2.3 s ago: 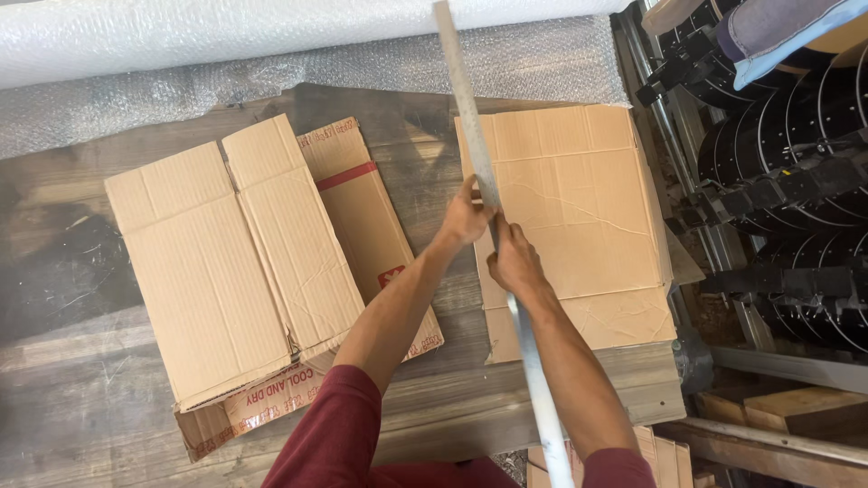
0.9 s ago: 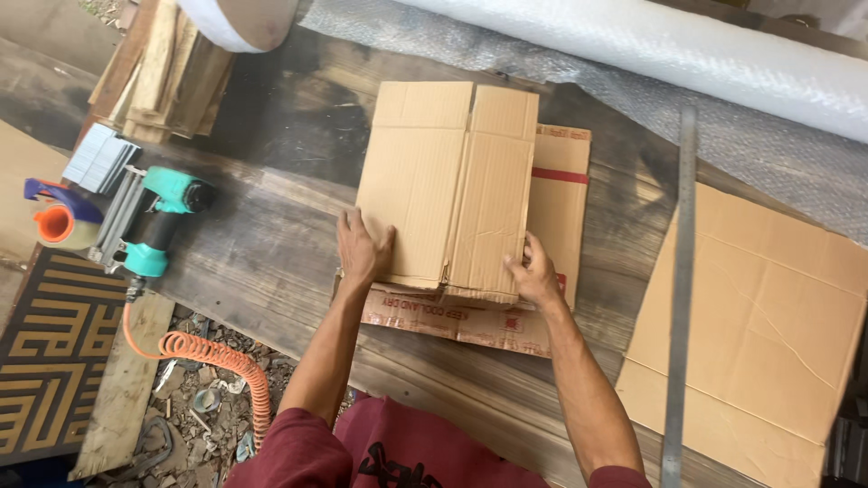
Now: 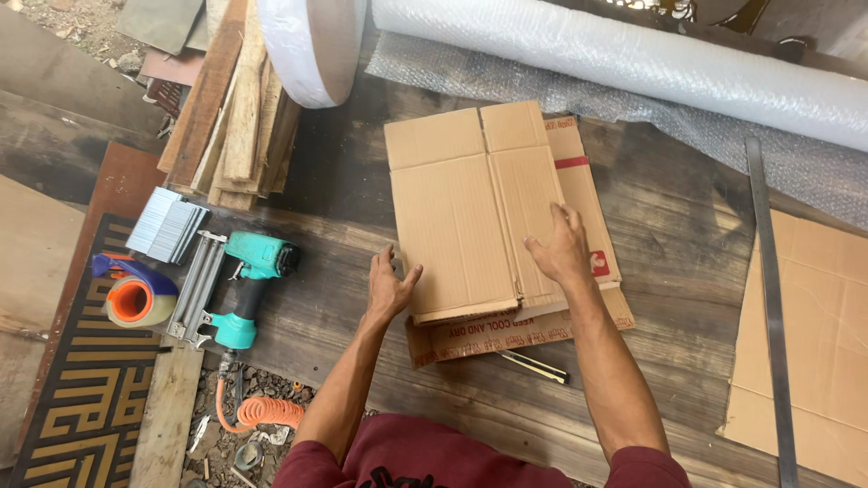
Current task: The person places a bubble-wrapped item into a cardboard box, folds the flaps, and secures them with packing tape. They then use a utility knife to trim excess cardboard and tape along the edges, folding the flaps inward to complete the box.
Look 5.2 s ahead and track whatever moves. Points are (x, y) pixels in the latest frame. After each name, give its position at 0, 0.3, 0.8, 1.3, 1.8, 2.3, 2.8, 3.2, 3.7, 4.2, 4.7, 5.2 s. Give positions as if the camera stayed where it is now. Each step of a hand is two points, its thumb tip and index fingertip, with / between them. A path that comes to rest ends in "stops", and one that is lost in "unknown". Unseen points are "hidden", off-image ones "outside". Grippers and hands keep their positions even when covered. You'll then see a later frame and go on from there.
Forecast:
round bubble-wrapped item: (315, 41) (315, 41) outside outside outside (365, 44) (485, 72) (599, 132) (662, 209) (702, 206) (620, 196) (609, 193)
left hand: (420, 268)/(391, 246) (371, 183)/(332, 161) (332, 53)/(274, 25) (340, 53)/(290, 26) (364, 86)/(314, 64) (397, 108)/(354, 90) (479, 164)/(394, 173) (576, 226)/(474, 189) (615, 249)/(565, 184) (571, 298)/(577, 268) (587, 314)/(580, 280) (596, 311)/(585, 283)
right hand: (526, 245)/(553, 207) (481, 240)/(496, 203) (425, 184)/(435, 145) (379, 109)/(401, 69) (311, 56)/(375, 14) (349, 66)/(414, 43) (544, 122)/(577, 113) (732, 185)/(712, 177) (750, 244)/(731, 234) (769, 254)/(794, 252) (656, 228)/(678, 226) (580, 251)/(583, 240)

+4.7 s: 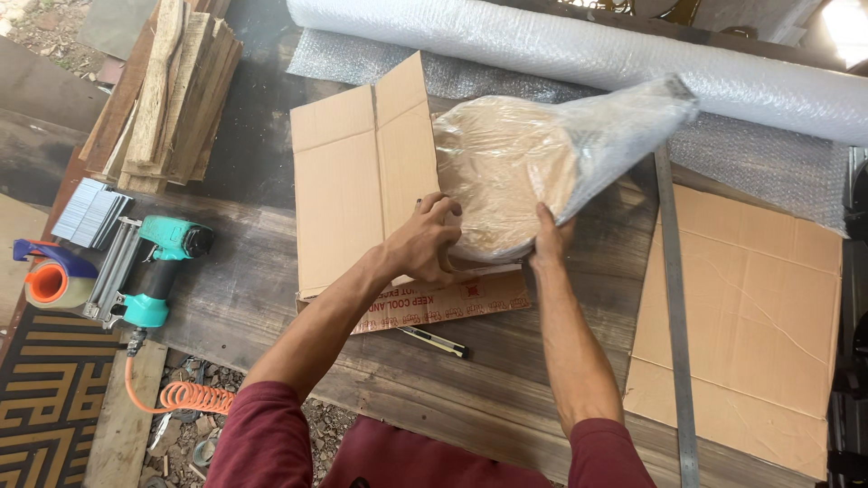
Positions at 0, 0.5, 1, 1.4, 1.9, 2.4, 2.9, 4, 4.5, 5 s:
cardboard box with red print: (373, 197) (387, 203) (390, 204) (389, 210) (410, 205) (407, 210) (405, 206) (396, 200) (405, 179) (406, 180)
left hand: (455, 282)/(448, 248) (479, 283)/(469, 256) (398, 201)/(361, 164) (392, 194)/(337, 165) (410, 193)/(354, 162) (371, 193)/(320, 171) (364, 192)/(318, 169) (368, 305)/(349, 240) (361, 266)/(335, 207) (319, 277)/(306, 252)
right hand: (538, 202)/(565, 200) (469, 227)/(482, 218) (543, 166)/(582, 138) (528, 157)/(571, 129) (509, 177)/(558, 151) (500, 185)/(548, 162) (474, 203)/(519, 185) (435, 292)/(460, 241) (448, 270)/(448, 235) (417, 263)/(446, 229)

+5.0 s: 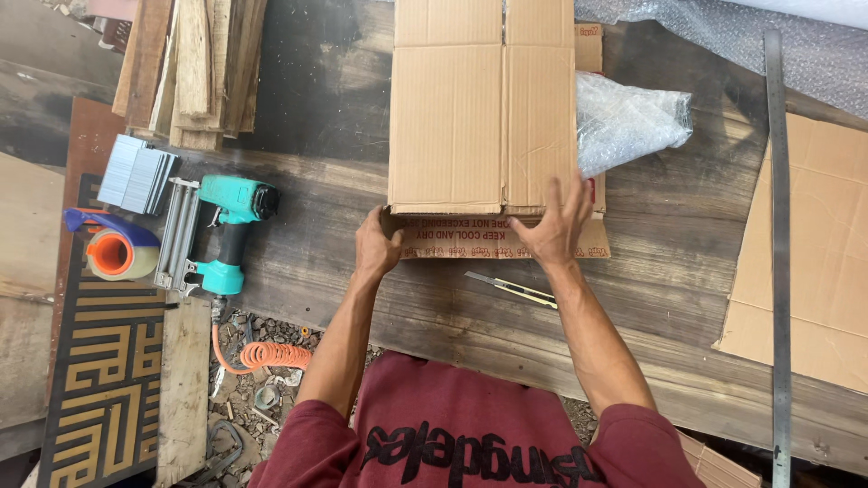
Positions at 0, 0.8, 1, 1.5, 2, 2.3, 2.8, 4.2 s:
cardboard box with red print: (484, 119) (476, 125) (477, 126) (470, 123) (472, 123) (472, 127) (481, 136) (479, 135)
yellow utility knife: (518, 290) (518, 290) (518, 290) (518, 290) (518, 290) (518, 290) (513, 288) (413, 277)
left hand: (400, 233)/(381, 206) (399, 250)/(386, 220) (403, 257)/(389, 228) (403, 248)/(383, 243) (397, 250)/(386, 243) (390, 254)/(381, 238) (434, 262)/(428, 243) (391, 250)/(385, 237)
right hand: (514, 214)/(549, 176) (474, 219)/(496, 208) (487, 211)/(503, 190) (474, 217)/(483, 192) (473, 219)/(486, 191) (477, 250)/(495, 204) (497, 293)/(497, 275) (401, 253)/(400, 238)

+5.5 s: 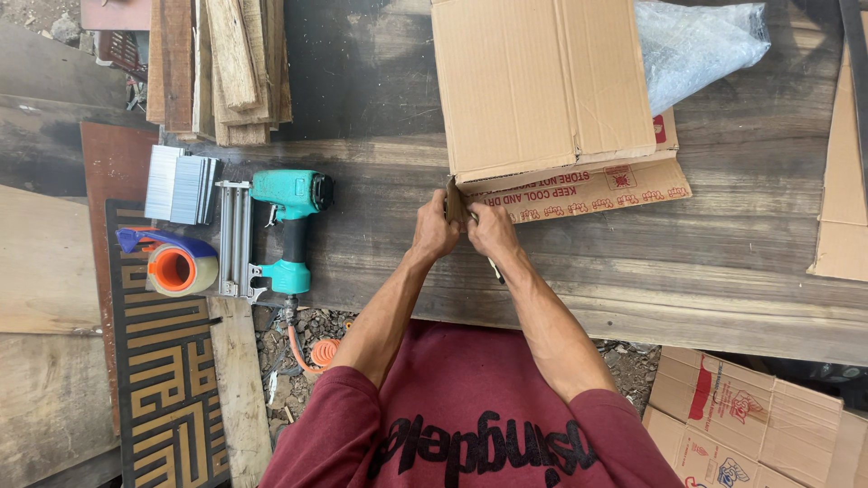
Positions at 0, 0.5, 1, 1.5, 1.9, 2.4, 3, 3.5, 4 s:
yellow utility knife: (486, 251) (482, 269) (512, 250) (516, 210) (545, 205) (568, 197) (575, 155) (549, 150) (541, 150)
left hand: (453, 222)/(450, 203) (456, 218)/(451, 197) (488, 225)/(459, 197) (473, 206)/(465, 197) (475, 192)/(454, 184) (486, 191)/(456, 184) (483, 191)/(448, 175) (480, 197)/(453, 176) (466, 194)/(451, 177)
right hand: (469, 222)/(463, 214) (471, 250)/(466, 243) (507, 265)/(511, 255) (498, 209)/(507, 184) (523, 180)/(562, 180) (545, 173)/(572, 166) (538, 160)/(572, 153) (517, 161)/(548, 151) (514, 168)/(541, 155)

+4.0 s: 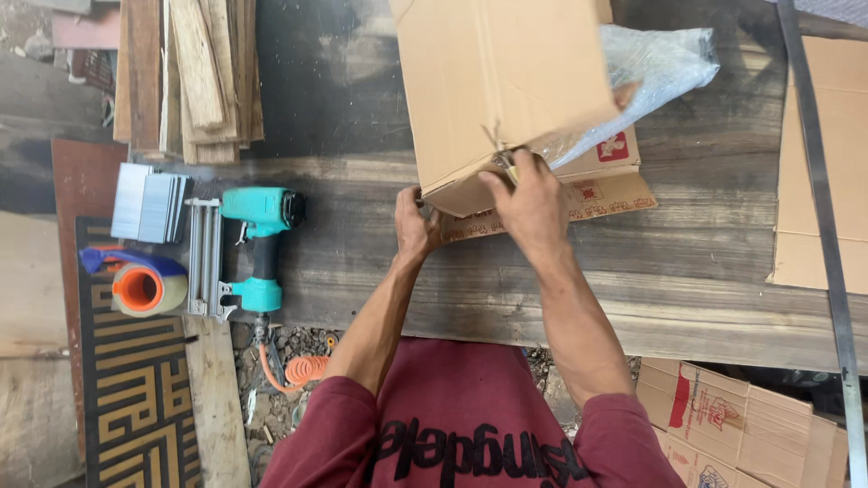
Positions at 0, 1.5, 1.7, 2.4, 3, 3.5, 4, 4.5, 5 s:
yellow utility knife: (506, 163) (394, 187) (376, 189) (364, 192) stops
left hand: (439, 206)/(423, 190) (407, 209)/(386, 189) (364, 200)/(365, 193) (459, 245)/(472, 185) (462, 209)/(474, 185) (467, 200)/(475, 184) (498, 197)/(499, 151) (433, 213)/(436, 167) (442, 209)/(437, 163)
right hand: (479, 180)/(506, 167) (382, 194)/(384, 166) (364, 192)/(369, 168) (494, 239)/(497, 175) (526, 197)/(519, 175) (537, 187)/(531, 167) (532, 181)/(530, 165) (536, 179)/(531, 168) (469, 195)/(466, 157)

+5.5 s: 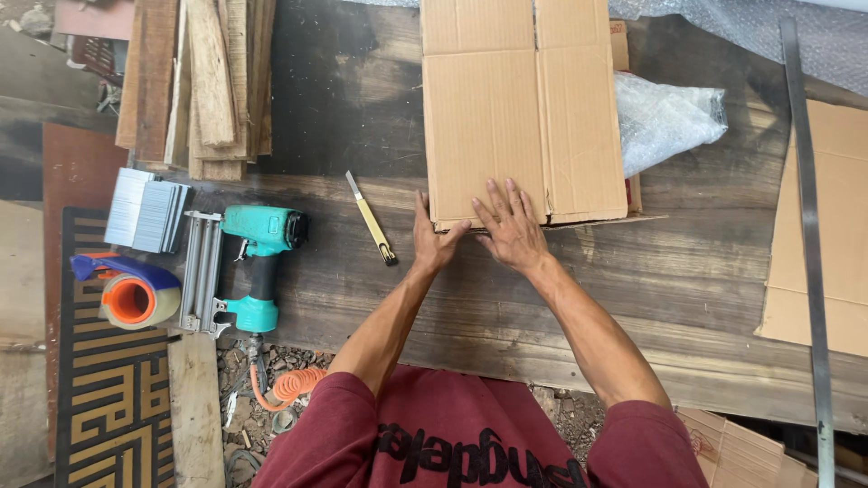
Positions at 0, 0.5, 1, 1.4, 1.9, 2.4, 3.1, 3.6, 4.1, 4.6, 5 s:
orange and blue tape dispenser: (134, 293) (134, 293) (134, 293) (134, 293) (113, 288) (87, 269) (398, 228) (496, 252) (553, 223) (516, 227) (514, 202)
left hand: (470, 224)/(415, 191) (459, 218)/(422, 191) (454, 216)/(421, 198) (440, 222)/(403, 195) (161, 262)/(133, 283) (127, 270)/(116, 271) (335, 201)/(347, 195) (445, 246)/(450, 242) (413, 287)/(416, 286) (439, 261)/(437, 259) (436, 229)/(429, 231)
right hand: (477, 237)/(471, 199) (461, 238)/(455, 204) (459, 234)/(453, 205) (450, 243)/(447, 200) (240, 258)/(225, 216) (179, 278)/(179, 245) (418, 236)/(399, 202) (508, 257)/(499, 225) (561, 232)/(551, 198) (500, 271)/(500, 263) (497, 242)/(499, 237)

